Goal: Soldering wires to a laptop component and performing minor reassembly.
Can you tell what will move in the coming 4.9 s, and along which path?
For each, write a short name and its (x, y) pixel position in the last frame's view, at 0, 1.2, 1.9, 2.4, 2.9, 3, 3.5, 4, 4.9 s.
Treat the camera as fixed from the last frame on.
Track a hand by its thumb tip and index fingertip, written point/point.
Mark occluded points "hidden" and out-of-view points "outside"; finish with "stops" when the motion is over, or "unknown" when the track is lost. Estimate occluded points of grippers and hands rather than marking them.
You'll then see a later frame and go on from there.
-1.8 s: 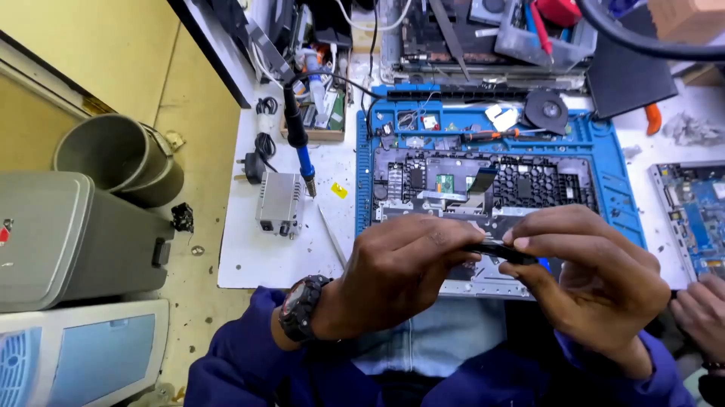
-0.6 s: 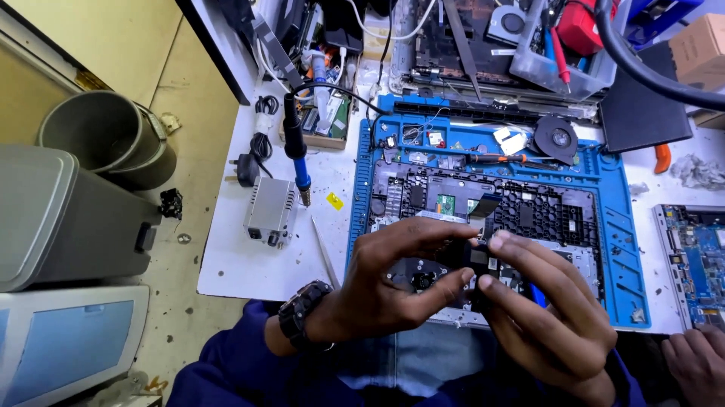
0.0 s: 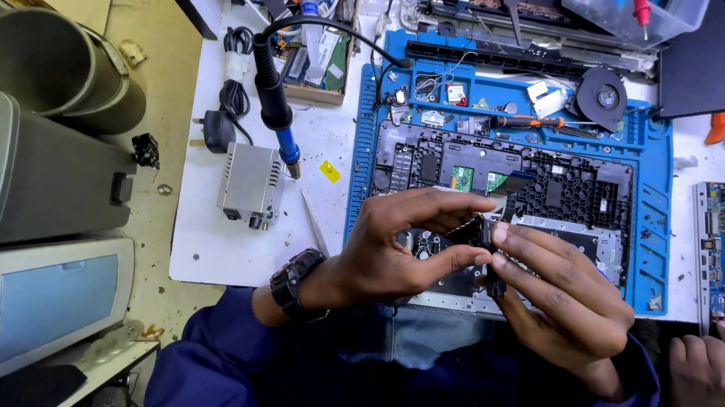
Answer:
black laptop speaker assembly with wires: (485, 244) (467, 246) (476, 261) (494, 264) (492, 268) (492, 269) (497, 263) (493, 269) (491, 266)
left hand: (487, 258)/(492, 204) (474, 255)/(474, 219) (476, 271)/(479, 245) (478, 265)/(484, 250) (476, 258)/(487, 253) (480, 261)/(485, 256) (494, 269)/(503, 249) (492, 274)/(497, 256) (478, 255)/(505, 252)
right hand: (499, 279)/(494, 260) (458, 285)/(481, 250) (470, 267)/(487, 251) (476, 272)/(504, 252) (476, 269)/(498, 265) (476, 269)/(495, 267) (492, 268)/(502, 257) (492, 266)/(493, 249) (490, 270)/(496, 249)

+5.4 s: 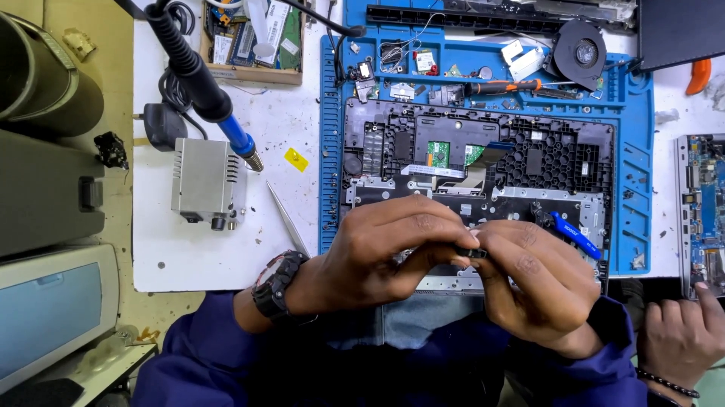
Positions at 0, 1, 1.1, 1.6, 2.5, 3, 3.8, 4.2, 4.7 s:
black laptop speaker assembly with wires: (471, 252) (470, 254) (473, 252) (481, 248) (487, 262) (481, 231) (483, 238) stops
left hand: (463, 253)/(471, 240) (468, 265)/(470, 248) (469, 258)/(470, 244) (470, 250)/(474, 236) (473, 246)/(481, 254) (480, 274)/(485, 184) (468, 245)/(480, 229) (473, 253)/(480, 233) (468, 245)/(475, 232)
right hand: (480, 253)/(480, 243) (471, 259)/(469, 244) (461, 254)/(472, 237) (486, 249)/(490, 242) (499, 240)/(488, 242) (508, 260)/(508, 241) (493, 246)/(497, 233) (497, 252)/(499, 231) (494, 246)/(494, 233)

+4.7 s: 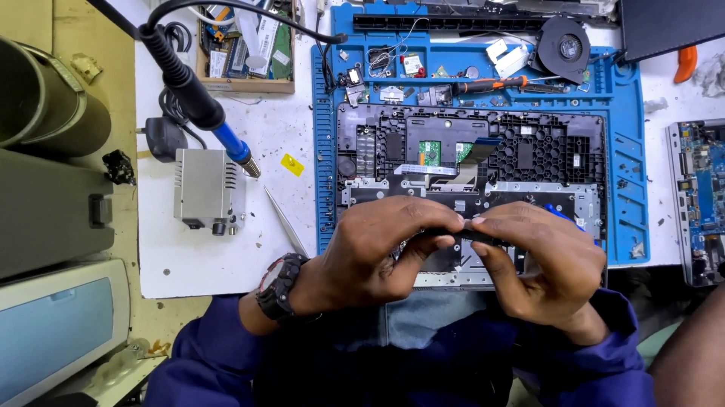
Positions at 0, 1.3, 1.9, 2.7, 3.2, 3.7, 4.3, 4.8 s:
black laptop speaker assembly with wires: (468, 234) (458, 246) (463, 248) (462, 237) (461, 243) (471, 266) (481, 260) (462, 266)
left hand: (450, 239)/(457, 226) (449, 241)/(461, 235) (459, 253)/(461, 242) (458, 244)/(464, 227) (459, 256)/(458, 238) (460, 261)/(470, 254) (469, 266)/(481, 245) (461, 262)/(464, 255)
right hand: (478, 239)/(478, 227) (450, 246)/(464, 237) (462, 249)/(461, 238) (477, 249)/(473, 232) (473, 254)/(472, 237) (458, 260)/(475, 247) (471, 267)/(482, 256) (453, 268)/(464, 257)

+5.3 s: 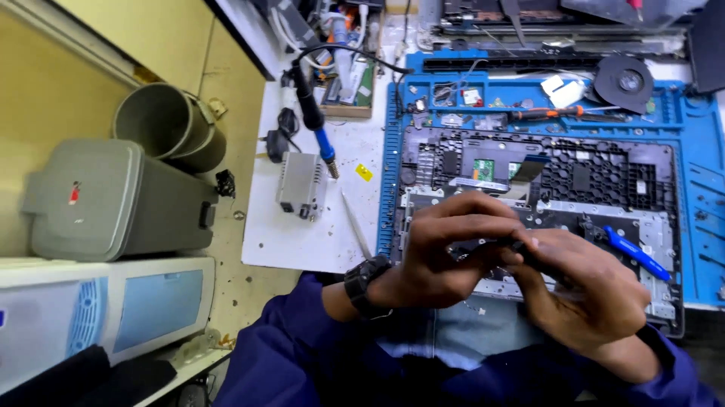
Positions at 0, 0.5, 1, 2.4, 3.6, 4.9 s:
black laptop speaker assembly with wires: (515, 250) (439, 273) (396, 273) (410, 257) (437, 245) (460, 252)
blue and black soldering iron: (323, 140) (323, 140) (323, 140) (566, 239) (558, 243) (550, 236)
left hand: (517, 246)/(525, 235) (436, 263)/(428, 248) (392, 267)/(394, 253) (403, 244)/(399, 239) (428, 236)/(425, 227) (445, 243)/(439, 238)
right hand: (509, 256)/(533, 244) (544, 197)/(519, 189) (377, 179)/(372, 152) (553, 252)/(554, 220) (581, 233)/(552, 221) (553, 231)/(539, 224)

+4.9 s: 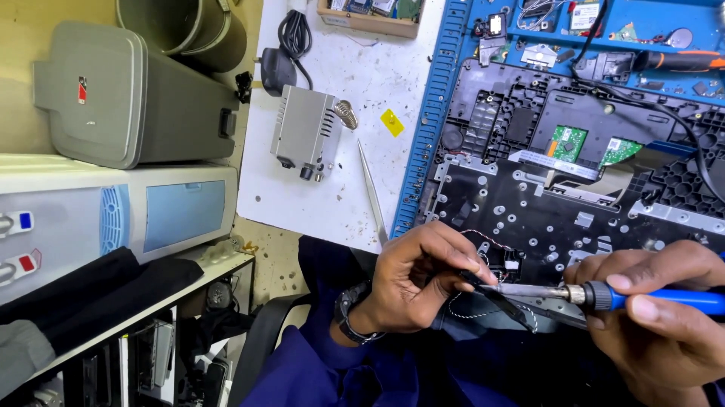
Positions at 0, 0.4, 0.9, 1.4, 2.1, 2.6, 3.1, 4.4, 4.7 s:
blue and black soldering iron: (630, 298) (624, 298) (619, 297) (619, 297) (617, 299) (618, 295) stops
right hand: (640, 304)/(621, 288) (634, 305)/(615, 288) (627, 307)/(610, 287) (629, 307)/(611, 288) (626, 304)/(610, 288) (627, 302)/(613, 288) (624, 305)/(608, 287) (620, 302)/(609, 285) (621, 300)/(606, 282)

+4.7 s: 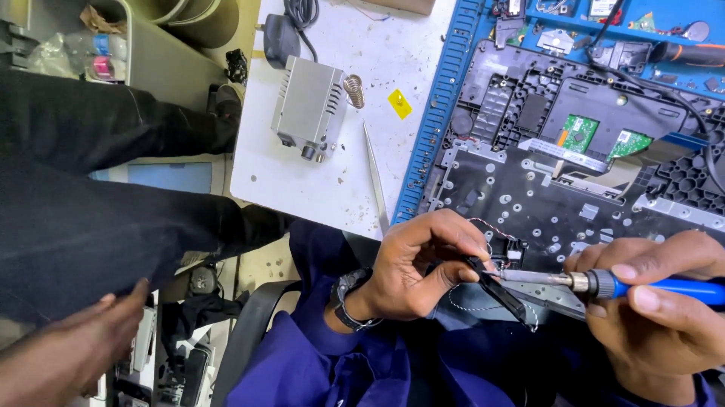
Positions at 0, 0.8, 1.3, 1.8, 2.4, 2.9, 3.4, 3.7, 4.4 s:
blue and black soldering iron: (632, 286) (722, 299) (717, 250) (660, 273) (644, 272) (641, 274) stops
left hand: (479, 270)/(476, 254) (492, 259)/(497, 242) (494, 259)/(502, 243) (493, 261)/(503, 244) (497, 265)/(510, 253) stops
right hand: (641, 293)/(627, 274) outside/(698, 313) (712, 270)/(711, 241) (693, 267)/(657, 264) (671, 261)/(643, 259) (663, 263)/(641, 260) (662, 270)/(640, 267) (660, 270)/(641, 267) (666, 275)/(644, 269)

